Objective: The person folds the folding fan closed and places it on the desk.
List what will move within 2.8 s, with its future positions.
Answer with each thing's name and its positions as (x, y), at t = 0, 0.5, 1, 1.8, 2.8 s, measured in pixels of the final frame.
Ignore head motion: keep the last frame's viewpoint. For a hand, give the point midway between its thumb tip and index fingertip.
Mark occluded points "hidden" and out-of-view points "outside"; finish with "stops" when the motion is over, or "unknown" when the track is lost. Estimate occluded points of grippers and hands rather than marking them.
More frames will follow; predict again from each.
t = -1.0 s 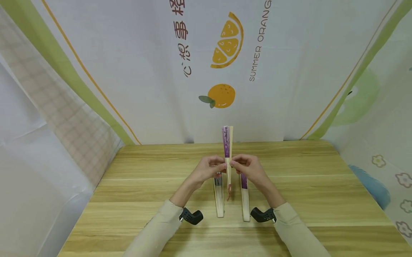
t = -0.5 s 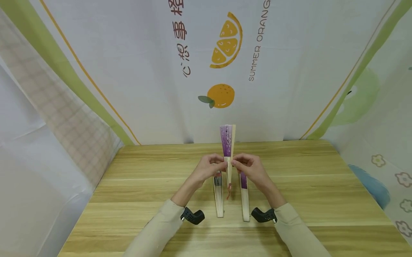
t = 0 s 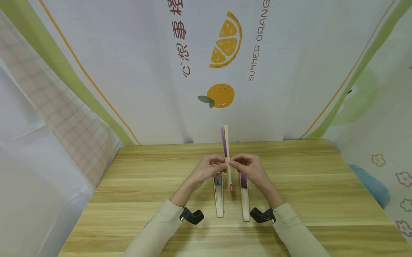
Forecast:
purple folding fan with red tassel: (227, 157) (226, 159) (225, 160) (208, 171) (194, 184)
left hand: (224, 165) (221, 165) (219, 166) (203, 176) (188, 188)
right hand: (227, 163) (227, 163) (225, 165) (208, 175) (194, 189)

